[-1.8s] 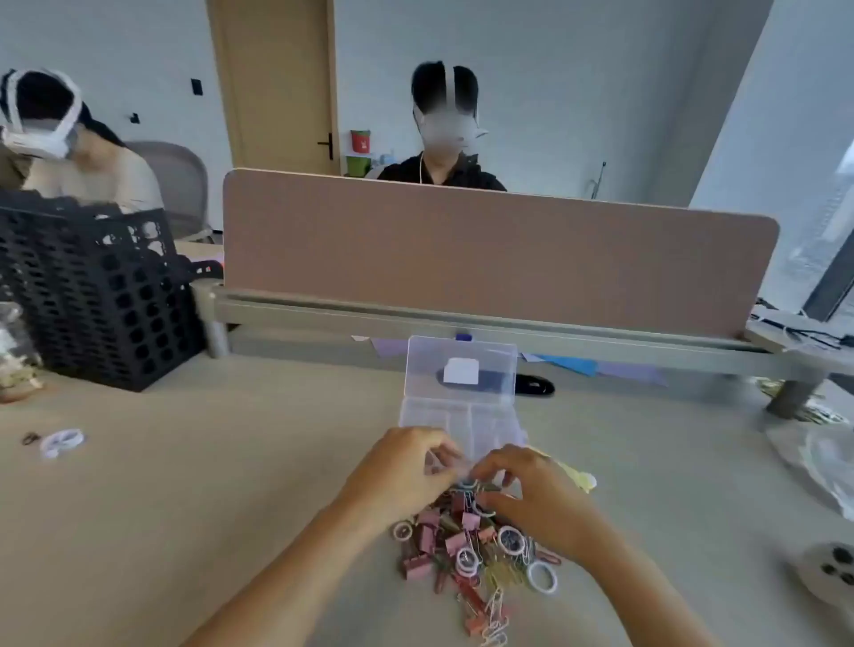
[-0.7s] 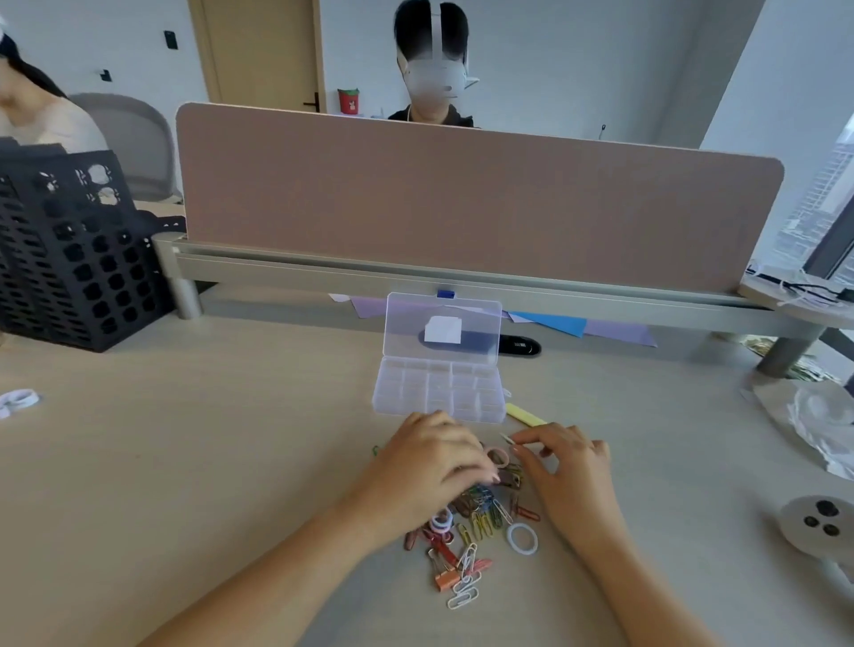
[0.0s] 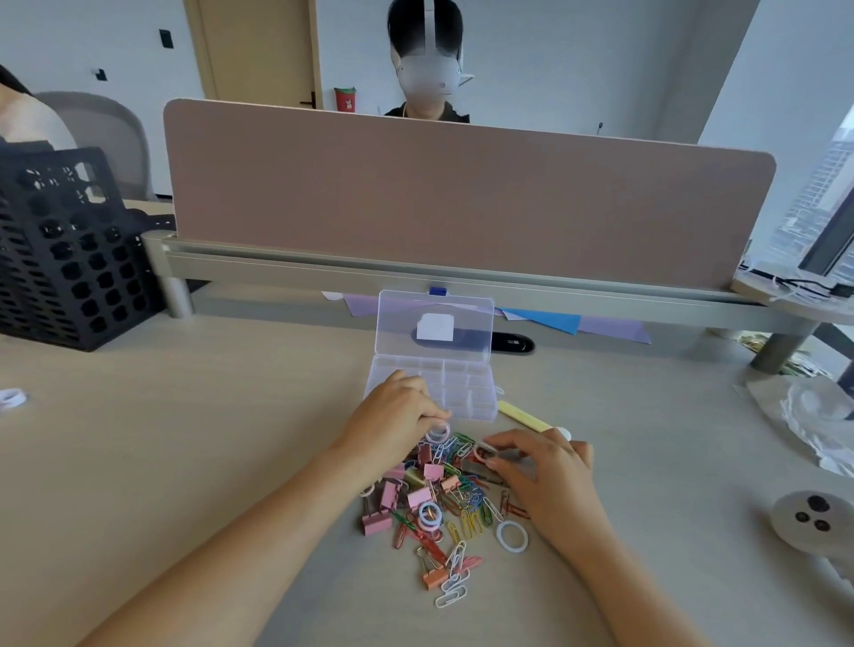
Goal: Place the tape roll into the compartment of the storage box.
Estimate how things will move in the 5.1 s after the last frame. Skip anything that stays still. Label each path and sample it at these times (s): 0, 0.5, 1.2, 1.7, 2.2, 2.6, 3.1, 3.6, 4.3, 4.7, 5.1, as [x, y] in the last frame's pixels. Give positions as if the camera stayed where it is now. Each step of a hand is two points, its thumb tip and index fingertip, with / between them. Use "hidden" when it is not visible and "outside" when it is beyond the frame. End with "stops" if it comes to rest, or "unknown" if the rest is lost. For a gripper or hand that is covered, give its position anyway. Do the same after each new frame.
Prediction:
large white tape roll: [511, 536] [511, 536] [511, 536] [529, 555] [526, 555] [525, 559] [516, 453] [502, 432] [485, 406] [485, 406] hidden
white tape roll: [486, 450] [487, 457] [519, 519] [512, 536] [511, 536] [516, 543] [519, 447] hidden hidden hidden hidden
white tape roll: [438, 428] [436, 429] [438, 449] [472, 442] [486, 463] [482, 463] [465, 425] [462, 379] [488, 396] hidden hidden
pink tape roll: [484, 455] [484, 455] [484, 455] [484, 455] [493, 462] [482, 465] [467, 430] [464, 383] [488, 397] stops
left hand: [449, 414]/[456, 401] [445, 423]/[452, 416] [429, 445]/[443, 434] [465, 431]/[490, 437] [486, 450]/[506, 452] [481, 450]/[495, 462] [458, 419]/[484, 422] [454, 372]/[470, 375] [479, 387]/[496, 387] [495, 397]/[490, 383] [433, 442]/[432, 433]
right hand: [488, 454]/[485, 447] [489, 456]/[481, 454] [521, 513]/[505, 512] [518, 559]/[508, 523] [518, 560]/[511, 524] [516, 557]/[514, 528] [518, 456]/[521, 452] [477, 389]/[481, 386] [506, 378]/[498, 381] [500, 387]/[493, 388] [446, 454]/[441, 451]

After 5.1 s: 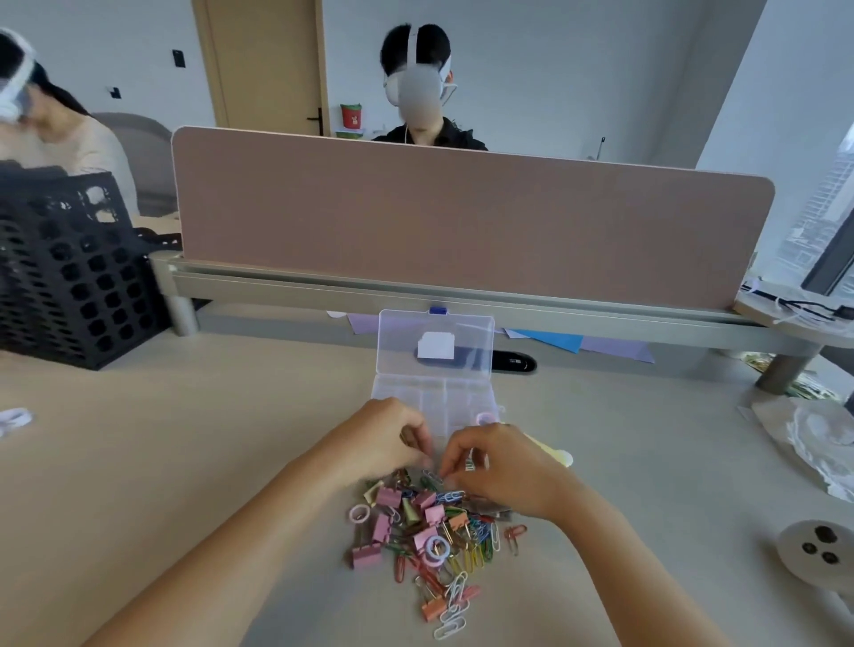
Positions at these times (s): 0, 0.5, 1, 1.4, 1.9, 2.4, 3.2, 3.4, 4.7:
small pink tape roll: [359, 514] [359, 514] [359, 508] [362, 508] [389, 514] [378, 513] [373, 509] [364, 506] [440, 400]
small white tape roll: [436, 548] [436, 548] [425, 547] [421, 541] [425, 540] [427, 554] [422, 545] [421, 543] [467, 399]
left hand: [435, 464]/[433, 455] [400, 507]/[402, 497] [354, 528]/[375, 505] [360, 523]/[370, 508] [396, 519]/[426, 505] [385, 516]/[415, 505] [380, 505]/[405, 496] [373, 502]/[397, 496] [452, 403]/[445, 396]
right hand: [447, 478]/[443, 474] [438, 557]/[427, 532] [417, 573]/[421, 528] [420, 559]/[416, 545] [437, 554]/[431, 553] [438, 562]/[430, 556] [425, 560]/[421, 532] [421, 555]/[414, 536] [457, 404]/[463, 398]

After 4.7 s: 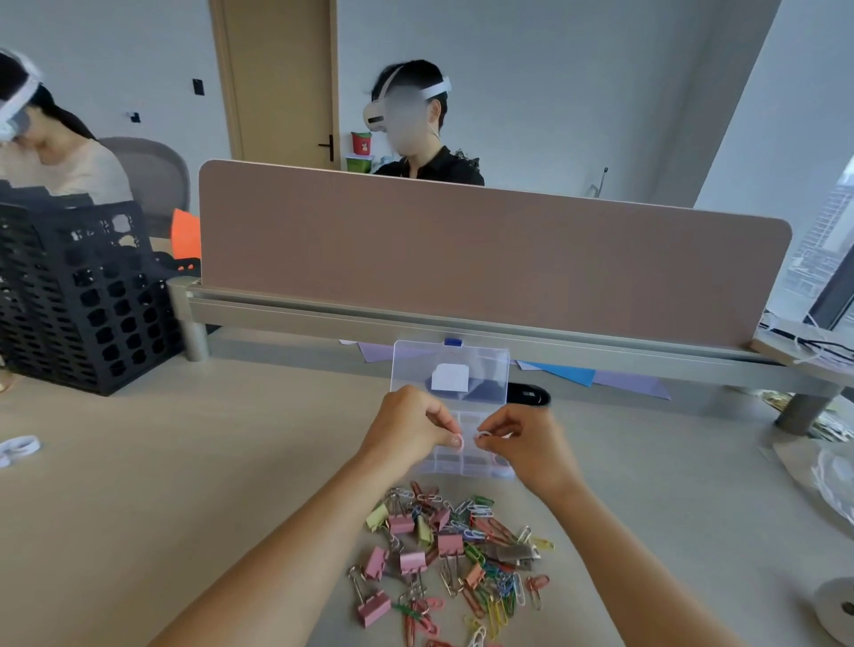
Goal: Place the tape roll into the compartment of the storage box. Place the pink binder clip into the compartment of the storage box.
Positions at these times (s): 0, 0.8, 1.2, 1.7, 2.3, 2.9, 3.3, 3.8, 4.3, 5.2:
small pink tape roll: [456, 440] [476, 456] [474, 461] [473, 469] [473, 469] [473, 469] [473, 469] [473, 469] [473, 469] hidden
pink binder clip: [375, 563] [375, 563] [375, 563] [375, 563] [375, 563] [375, 563] [377, 561] [377, 553] [373, 540] [384, 480]
pink binder clip: hidden hidden hidden hidden hidden [472, 547] [456, 577] [462, 570] [468, 568] [486, 511]
pink binder clip: [412, 562] [412, 562] [412, 562] [412, 562] [412, 562] [412, 562] [412, 562] [432, 564] [437, 576] [449, 511]
left hand: [469, 443]/[461, 436] [478, 451]/[482, 446] [451, 455]/[451, 443] [412, 540]/[417, 506] [396, 508]/[405, 513] [362, 577]/[399, 539] [377, 590]/[401, 533] [384, 577]/[396, 534] [385, 552]/[387, 527] [393, 484]/[391, 471]
right hand: [473, 443]/[479, 437] [494, 445]/[484, 440] [471, 476]/[461, 466] [422, 525]/[430, 513] [463, 507]/[457, 526] [454, 553]/[431, 553] [461, 581]/[389, 560] [442, 577]/[413, 554] [435, 586]/[420, 554] [448, 522]/[447, 508]

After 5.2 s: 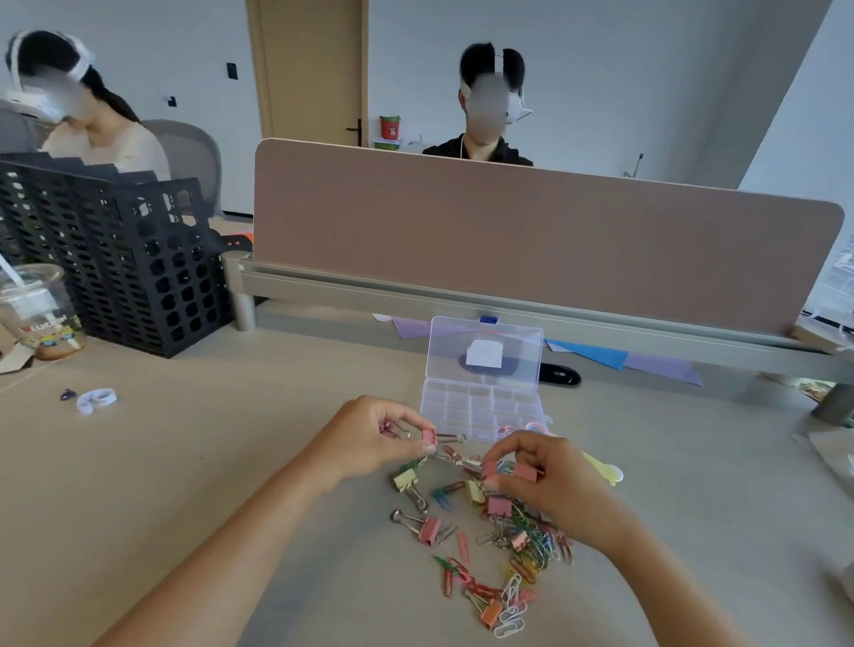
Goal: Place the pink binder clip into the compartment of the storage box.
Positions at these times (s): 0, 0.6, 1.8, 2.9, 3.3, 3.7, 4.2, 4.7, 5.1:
pink binder clip: [428, 439] [430, 413] stops
pink binder clip: [524, 471] [491, 415] [467, 393] [461, 420] stops
pink binder clip: [490, 470] [469, 412] [462, 420] hidden hidden hidden hidden hidden hidden
large pink binder clip: [428, 530] [428, 530] [428, 530] [428, 530] [428, 530] [428, 530] [432, 528] [435, 475] hidden
pink binder clip: [499, 507] [499, 507] [499, 507] [499, 507] [499, 507] [499, 507] [497, 522] [492, 531] hidden
left hand: [437, 443]/[435, 432] [437, 415]/[437, 409] [449, 407]/[444, 390] [434, 411]/[438, 402] [437, 403]/[438, 395] [448, 461]/[451, 457] [435, 557]/[458, 515] [436, 494]/[449, 469] [385, 480]/[411, 454]
right hand: [488, 479]/[488, 466] [470, 409]/[467, 403] [465, 393]/[460, 387] [460, 418]/[457, 410] [461, 409]/[453, 409] [494, 485]/[484, 482] [519, 523]/[479, 515] [488, 535]/[474, 515] [504, 500]/[496, 490]

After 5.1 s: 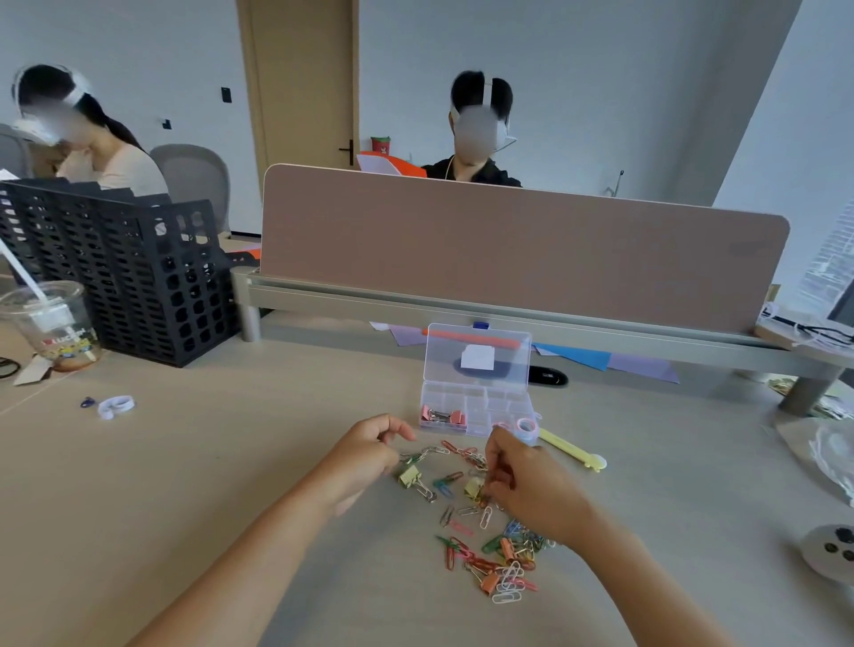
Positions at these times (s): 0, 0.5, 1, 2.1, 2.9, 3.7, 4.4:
yellow binder clip: [408, 475] [410, 475] [414, 463] [412, 397] [421, 398] [428, 404] hidden
yellow binder clip: [474, 488] [474, 487] [473, 473] [445, 444] [469, 382] [457, 404] hidden
left hand: [391, 467]/[413, 444] [404, 489]/[417, 445] [422, 484]/[426, 459] [422, 401]/[422, 388] [436, 398]/[435, 394] [419, 387]/[435, 383] [430, 389]/[432, 370]
right hand: [498, 483]/[491, 473] [462, 498]/[468, 467] [474, 481]/[469, 466] [442, 449]/[434, 433] [466, 388]/[468, 377] [483, 377]/[483, 380] [464, 397]/[451, 402]

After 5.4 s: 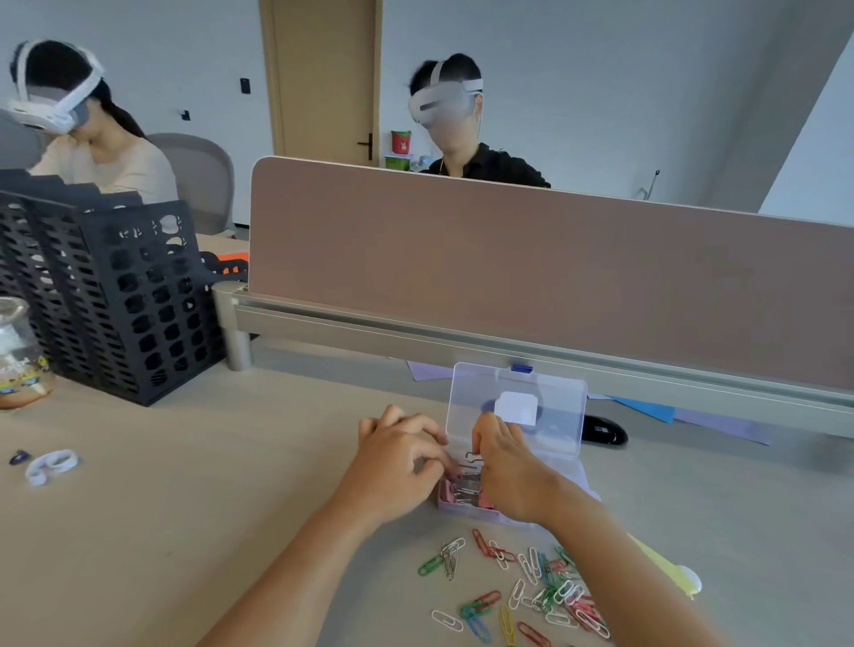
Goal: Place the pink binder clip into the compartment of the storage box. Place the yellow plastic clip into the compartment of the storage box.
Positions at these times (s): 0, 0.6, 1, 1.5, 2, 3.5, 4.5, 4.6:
large pink binder clip: [451, 470] [452, 471] [452, 474] [452, 481] hidden [468, 497] stops
pink binder clip: [483, 467] [488, 479] [487, 480] [487, 482] hidden [509, 506] [509, 506] hidden
yellow plastic clip-like cutter: [664, 564] [664, 564] [664, 564] hidden hidden [660, 584] [569, 612] [539, 578]
left hand: [438, 456]/[463, 466] [437, 450]/[454, 459] [440, 458]/[462, 467] [442, 461]/[465, 463] [491, 485]/[515, 480] outside [557, 593]/[553, 589] [531, 568]/[531, 569]
right hand: [501, 468]/[481, 452] [480, 458]/[477, 443] [477, 474]/[477, 471] [495, 467]/[477, 467] [555, 526]/[532, 505] [661, 593]/[651, 563] outside/[584, 636] outside

